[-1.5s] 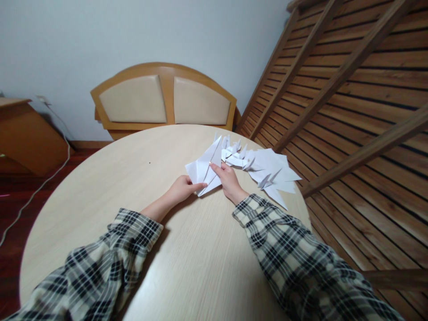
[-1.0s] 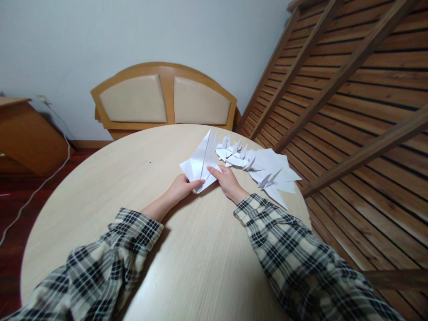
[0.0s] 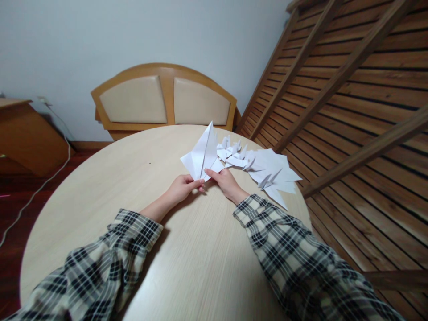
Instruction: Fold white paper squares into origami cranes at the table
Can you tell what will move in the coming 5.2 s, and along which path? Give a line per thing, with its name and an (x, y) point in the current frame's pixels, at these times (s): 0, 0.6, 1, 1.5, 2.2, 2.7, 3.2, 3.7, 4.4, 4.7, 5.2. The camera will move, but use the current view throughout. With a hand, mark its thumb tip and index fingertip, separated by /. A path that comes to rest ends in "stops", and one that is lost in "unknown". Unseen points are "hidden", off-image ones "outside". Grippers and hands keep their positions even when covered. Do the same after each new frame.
partly folded white origami paper: (203, 157) (204, 155) (207, 153) (201, 162) (188, 162) (199, 170) (202, 172) (202, 177) (195, 176) stops
left hand: (205, 182)/(204, 188) (204, 180)/(205, 187) (205, 180)/(197, 193) (210, 185)/(202, 160) (191, 168)/(194, 167) (198, 173)/(199, 169) (202, 178)/(204, 171) (198, 173)/(199, 175) (193, 173)/(195, 172) (197, 175)/(197, 176) (190, 170)/(193, 171)
right hand: (205, 170)/(204, 168) (204, 171)/(202, 174) (205, 170)/(204, 172) (202, 178)/(200, 176) (202, 177)/(201, 175) (212, 163)/(210, 169) (208, 166)/(210, 170) (206, 170)/(208, 172) (210, 172)/(208, 167) (212, 182)/(207, 177) (212, 185)/(207, 181)

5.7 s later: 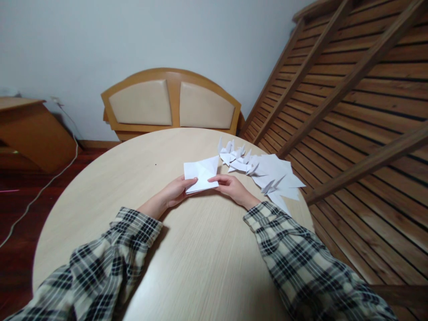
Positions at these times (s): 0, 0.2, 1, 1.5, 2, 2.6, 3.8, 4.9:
left hand: (199, 180)/(202, 176) (198, 180)/(201, 176) (208, 198)/(212, 190) (207, 196)/(210, 189) (207, 198)/(209, 193) (207, 201)/(209, 197) (206, 201)/(206, 204) (209, 204)/(212, 201)
right hand: (212, 188)/(208, 183) (211, 187)/(208, 185) (215, 174)/(218, 178) (217, 171)/(219, 175) (217, 172)/(219, 175) (216, 171)/(218, 175) (214, 171)/(217, 175) (217, 169)/(220, 172)

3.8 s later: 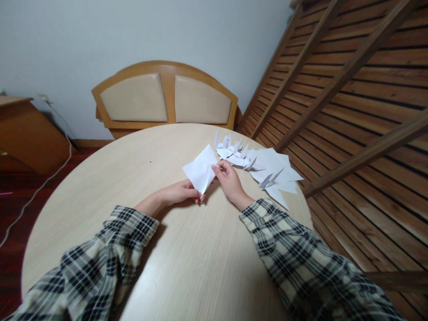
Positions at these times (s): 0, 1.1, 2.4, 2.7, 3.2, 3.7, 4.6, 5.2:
left hand: (204, 197)/(205, 199) (208, 200)/(211, 196) (205, 181)/(202, 185) (205, 182)/(205, 185) stops

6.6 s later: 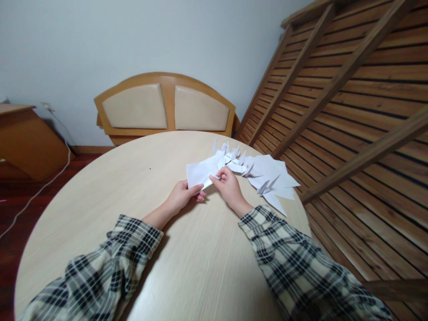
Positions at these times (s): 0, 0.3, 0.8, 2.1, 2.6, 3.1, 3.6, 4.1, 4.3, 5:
right hand: (210, 176)/(218, 178) (212, 174)/(220, 175) (214, 171)/(210, 181) (210, 173)/(212, 187) (211, 173)/(213, 186) (215, 170)/(217, 184) (206, 176)/(208, 190) (203, 179)/(209, 194) (203, 180)/(209, 195) (207, 177)/(211, 190)

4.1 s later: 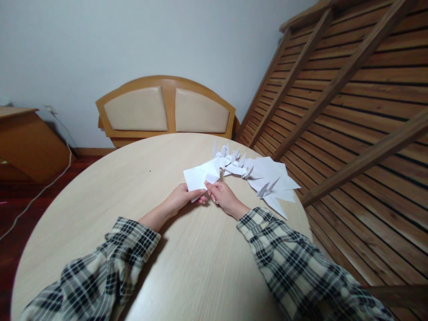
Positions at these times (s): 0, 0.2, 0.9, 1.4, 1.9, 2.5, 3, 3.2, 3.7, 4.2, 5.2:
left hand: (206, 192)/(207, 193) (205, 192)/(206, 194) (206, 192)/(205, 197) (206, 193)/(204, 198) (206, 194)/(203, 202) (206, 196)/(206, 202) (208, 193)/(208, 194) (208, 193)/(207, 194) (209, 194)/(207, 197) (208, 196)/(207, 200) (207, 192)/(207, 188)
right hand: (203, 181)/(209, 196) (203, 182)/(209, 197) (207, 179)/(211, 192) (207, 179)/(212, 191) (209, 178)/(215, 190) (210, 178)/(215, 189) (204, 182)/(209, 195) (201, 187)/(203, 196) (202, 184)/(204, 200) (207, 179)/(211, 193) (213, 176)/(214, 190)

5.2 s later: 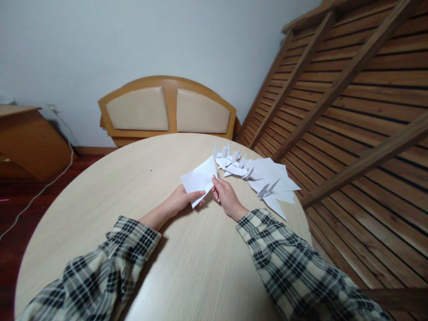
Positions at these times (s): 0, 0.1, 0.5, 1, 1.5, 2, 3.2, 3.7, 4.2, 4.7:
partly folded white origami paper: (200, 180) (201, 180) (205, 177) (204, 174) (205, 173) (208, 170) (204, 181) (206, 181) (204, 184) (203, 184)
left hand: (206, 192)/(206, 188) (206, 192)/(206, 188) (208, 197)/(206, 197) (207, 194)/(205, 197) (207, 195)/(205, 199) (207, 196)/(205, 201) (193, 183)/(195, 179) (194, 185)/(197, 183) (194, 182)/(194, 185) (194, 180)/(195, 182)
right hand: (212, 177)/(213, 190) (214, 176)/(214, 189) (218, 172)/(219, 185) (208, 179)/(210, 191) (210, 177)/(211, 188) (208, 179)/(212, 187) (209, 180)/(207, 184) (209, 182)/(207, 186) (204, 185)/(207, 193) (203, 186)/(203, 192)

